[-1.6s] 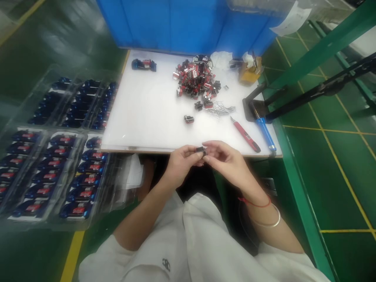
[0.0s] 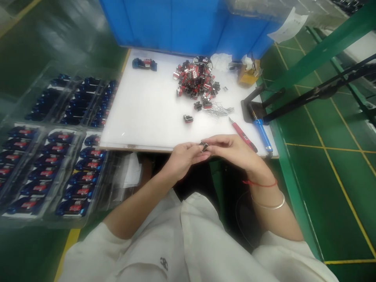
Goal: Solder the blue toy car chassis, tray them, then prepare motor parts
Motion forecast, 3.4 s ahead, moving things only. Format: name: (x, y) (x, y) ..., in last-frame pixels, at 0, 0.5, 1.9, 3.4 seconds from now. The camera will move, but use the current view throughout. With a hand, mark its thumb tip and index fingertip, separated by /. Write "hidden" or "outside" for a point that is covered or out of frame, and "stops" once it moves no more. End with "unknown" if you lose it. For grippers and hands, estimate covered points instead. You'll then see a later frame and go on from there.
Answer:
small red and black motor part: (204, 147) (207, 144) (209, 142) (213, 144)
left hand: (203, 144)/(204, 149) (207, 142)/(206, 148) (208, 141)/(208, 147) (211, 142)/(213, 146)
right hand: (205, 150)/(200, 144) (209, 146)/(202, 140) (212, 142)/(205, 138) (215, 145)/(210, 139)

